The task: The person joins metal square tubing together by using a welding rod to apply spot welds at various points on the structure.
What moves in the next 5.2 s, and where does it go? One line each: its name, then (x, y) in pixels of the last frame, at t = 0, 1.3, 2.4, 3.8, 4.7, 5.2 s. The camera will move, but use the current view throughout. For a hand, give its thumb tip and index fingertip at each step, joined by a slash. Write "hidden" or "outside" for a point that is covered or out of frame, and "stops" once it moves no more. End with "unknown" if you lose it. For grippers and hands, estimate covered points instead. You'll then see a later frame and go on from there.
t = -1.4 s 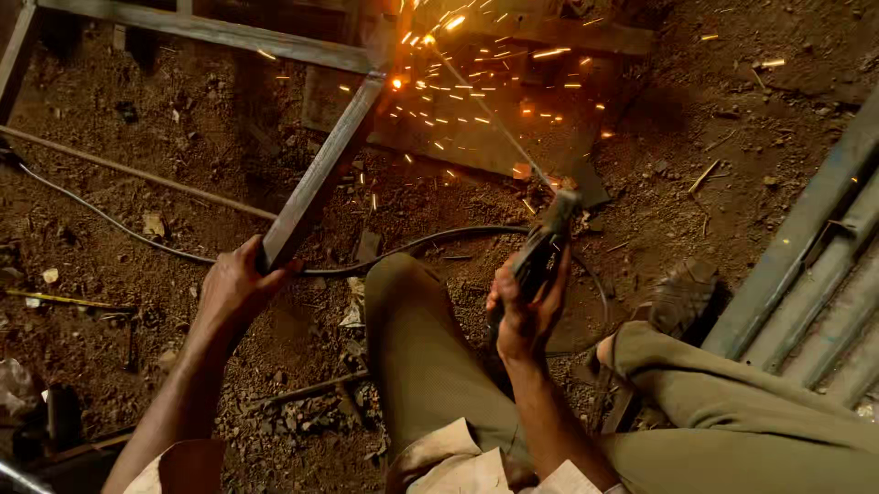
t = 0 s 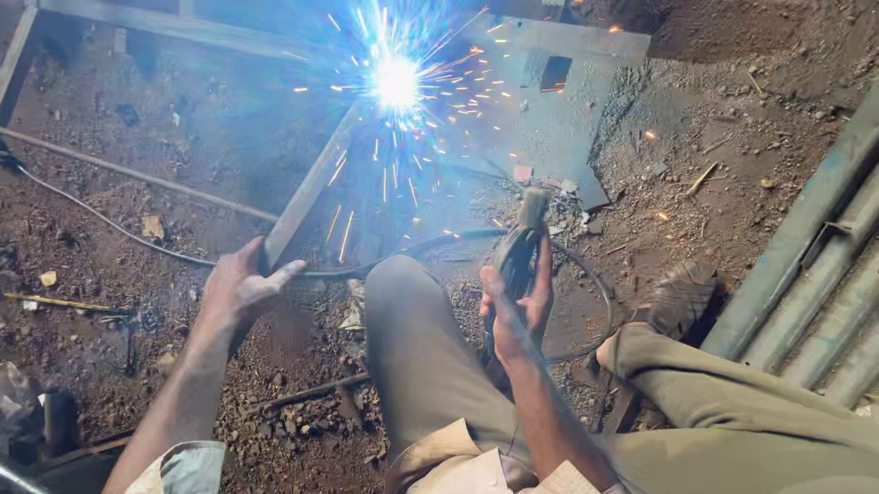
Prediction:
welding electrode holder with rod: (519, 252) (520, 252) (528, 248) (522, 250) (550, 256) (584, 141)
left hand: (300, 266)/(269, 253) (310, 262)/(271, 233) (301, 262)/(282, 262) (301, 264)/(286, 251) (304, 262)/(282, 241) (325, 9)/outside
right hand: (485, 275)/(542, 226) (489, 272)/(538, 224) (500, 279)/(543, 229) (490, 273)/(538, 222) (529, 265)/(588, 222) (523, 179)/(612, 100)

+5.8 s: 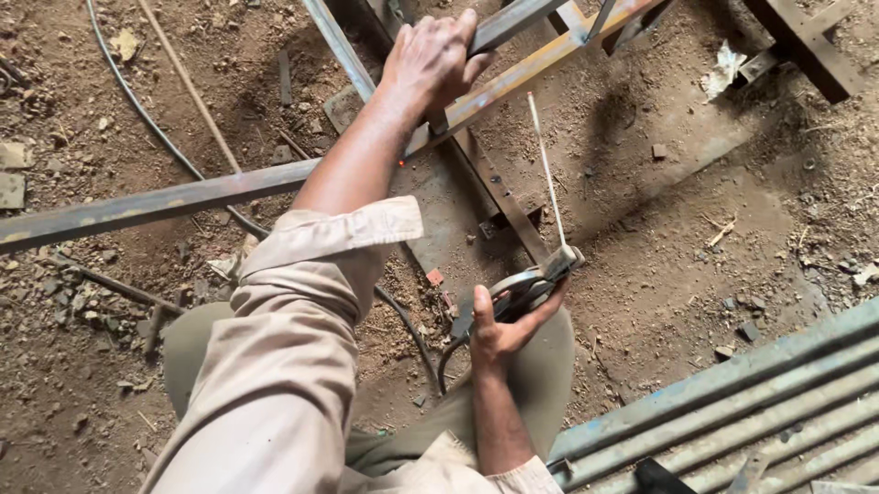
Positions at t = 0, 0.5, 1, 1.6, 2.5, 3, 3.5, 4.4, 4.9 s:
welding electrode holder with rod: (523, 290) (488, 292) (478, 283) (474, 287) (476, 287) (474, 287) (474, 288) (533, 307) (612, 203)
left hand: (490, 57)/(465, 24) (492, 58)/(468, 32) (490, 59)/(467, 43) (496, 60)/(475, 33) (478, 60)/(471, 28) (485, 59)/(467, 18) (478, 61)/(467, 19) (490, 51)/(474, 6) (483, 65)/(465, 35)
right hand: (482, 291)/(563, 277) (446, 301)/(523, 280) (434, 294)/(510, 272) (432, 301)/(500, 272) (433, 297)/(509, 272) (431, 300)/(507, 272) (432, 299)/(505, 272) (499, 294)/(566, 290) (576, 194)/(641, 191)

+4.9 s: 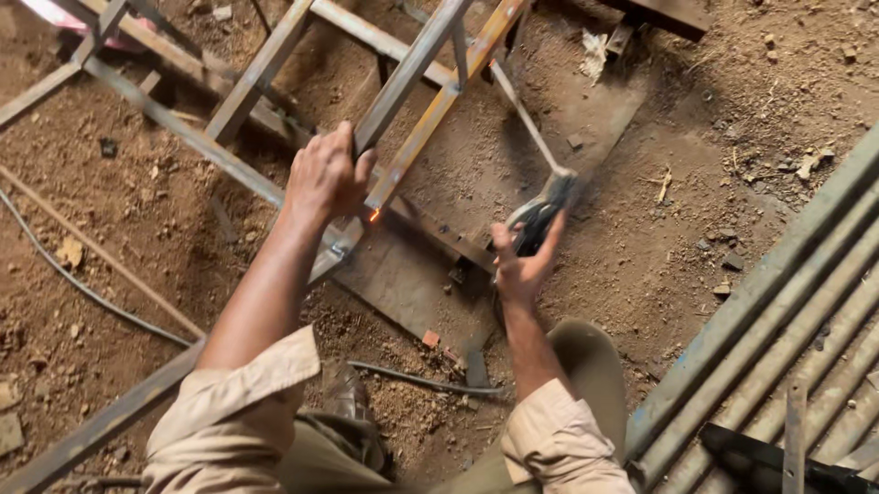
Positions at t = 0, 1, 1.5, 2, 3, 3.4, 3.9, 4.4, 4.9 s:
welding electrode holder with rod: (537, 218) (520, 207) (521, 207) (520, 208) (518, 208) (519, 208) (519, 209) (536, 212) (518, 210)
left hand: (372, 152)/(347, 135) (371, 150)/(350, 154) (373, 150)/(348, 151) (373, 150)/(347, 149) (371, 152)/(346, 153) (372, 151)/(350, 134) (372, 150)/(350, 127) (365, 158)/(348, 144) (372, 153)/(349, 141)
right hand: (501, 226)/(558, 196) (488, 216)/(545, 184) (488, 217)/(547, 185) (488, 218)/(544, 186) (485, 220)/(543, 186) (485, 219)/(541, 185) (487, 217)/(543, 184) (505, 223)/(557, 203) (488, 220)/(539, 190)

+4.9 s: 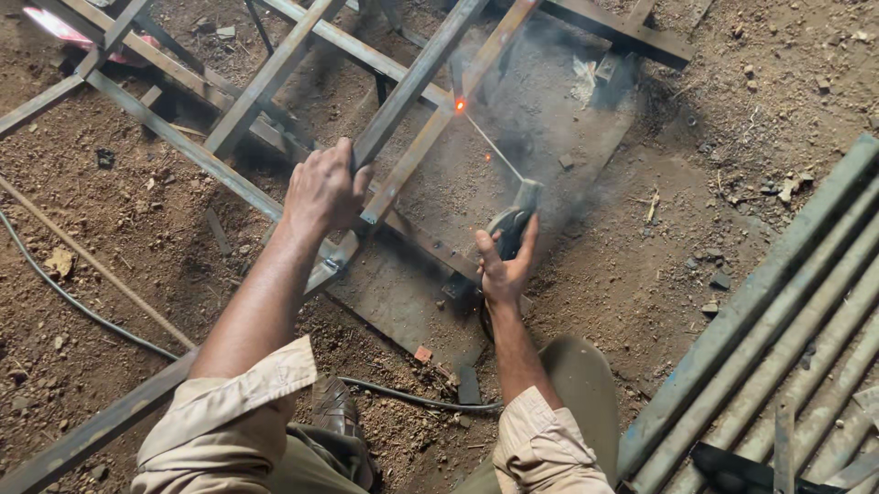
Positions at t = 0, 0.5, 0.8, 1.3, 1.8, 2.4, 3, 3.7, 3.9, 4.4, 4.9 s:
welding electrode holder with rod: (511, 228) (510, 227) (552, 235) (544, 243) (556, 307) (511, 342) outside hidden hidden hidden hidden
black welding cable: (371, 388) (371, 388) (371, 388) (371, 388) (371, 388) (371, 388) (371, 388) outside outside outside outside
left hand: (369, 170)/(347, 157) (369, 166)/(349, 162) (368, 167)/(350, 154) (382, 158)/(359, 147) (378, 152)/(356, 144) (101, 438)/(82, 451) outside unknown
right hand: (481, 236)/(532, 209) (478, 238)/(529, 206) (522, 234)/(579, 222) (526, 236)/(580, 230) (527, 307)/(588, 278) (480, 345)/(546, 314) outside unknown

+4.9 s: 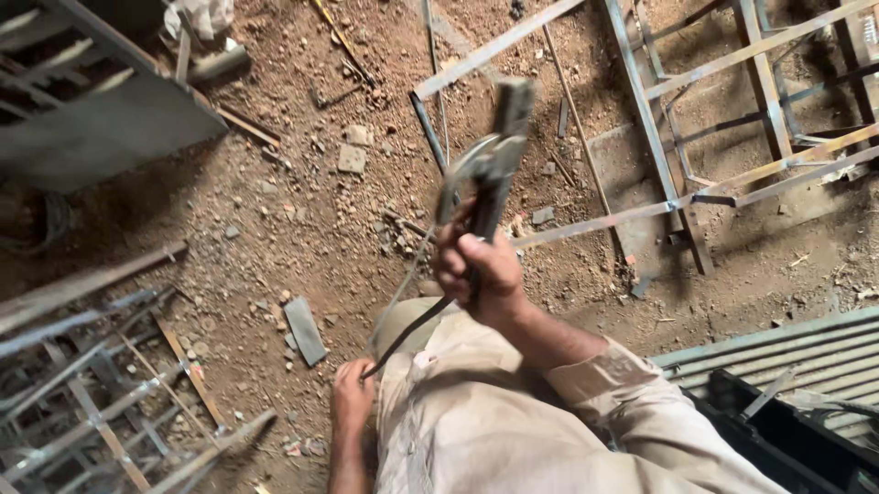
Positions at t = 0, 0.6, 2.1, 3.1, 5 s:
welding electrode holder with rod: (488, 185) (375, 160) outside outside outside
black welding cable: (380, 362) (204, 233) outside outside outside
left hand: (370, 370)/(370, 364) (178, 250)/(186, 242) outside outside outside
right hand: (468, 240)/(458, 244) (354, 169)/(340, 175) outside outside outside

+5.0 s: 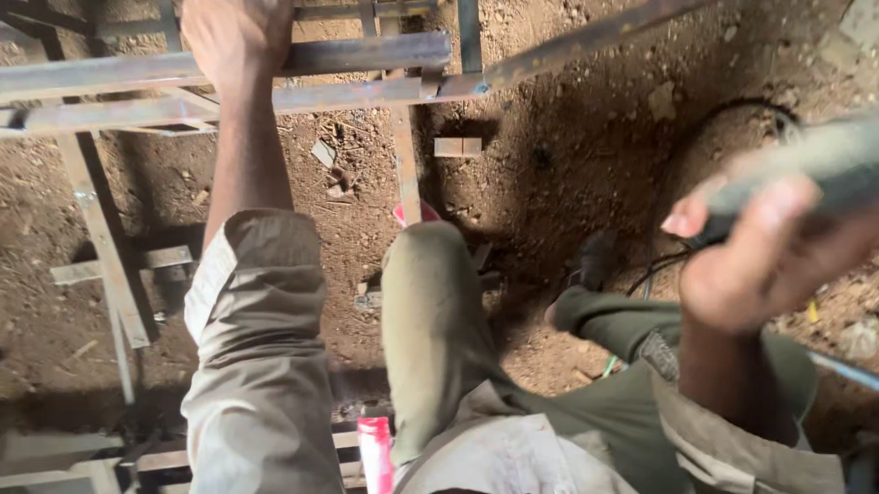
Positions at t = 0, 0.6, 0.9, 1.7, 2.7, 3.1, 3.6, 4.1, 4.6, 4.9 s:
welding electrode holder with rod: (803, 172) (560, 210) (552, 196) (553, 189) (549, 187) stops
left hand: outside outside outside outside outside outside outside/(263, 1) outside/(262, 4) outside/(265, 14) outside/(261, 5)
right hand: (768, 216)/(845, 158) (563, 248)/(576, 210) (555, 230)/(569, 197) (555, 223)/(563, 194) (554, 221)/(567, 189) (554, 222)/(567, 187) (554, 220)/(562, 189) (554, 220)/(566, 183) (557, 223)/(571, 186) (550, 222)/(563, 188)

